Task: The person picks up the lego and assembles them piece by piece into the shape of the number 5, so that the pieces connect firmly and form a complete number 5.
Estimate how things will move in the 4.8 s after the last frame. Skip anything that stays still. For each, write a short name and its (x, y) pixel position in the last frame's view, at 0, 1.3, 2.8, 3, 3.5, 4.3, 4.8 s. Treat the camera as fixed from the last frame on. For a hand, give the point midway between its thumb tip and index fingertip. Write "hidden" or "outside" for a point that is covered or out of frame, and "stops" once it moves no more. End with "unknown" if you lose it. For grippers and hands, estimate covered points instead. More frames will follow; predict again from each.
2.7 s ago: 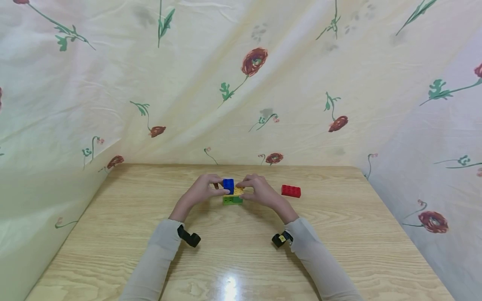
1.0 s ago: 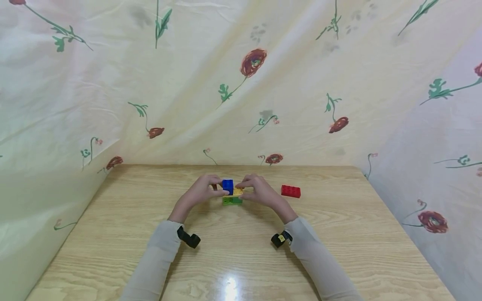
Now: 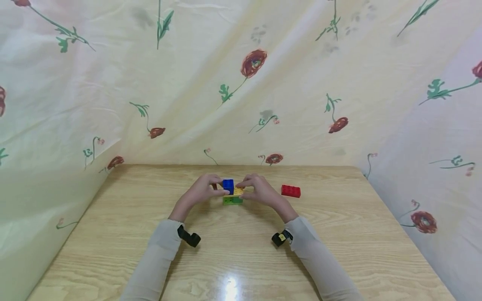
red lego brick: (291, 191) (291, 191) (291, 191) (291, 190) (290, 190) (275, 181) (260, 176)
right hand: (245, 192) (259, 189) (298, 192) (297, 192) (296, 192) (280, 183) (265, 177)

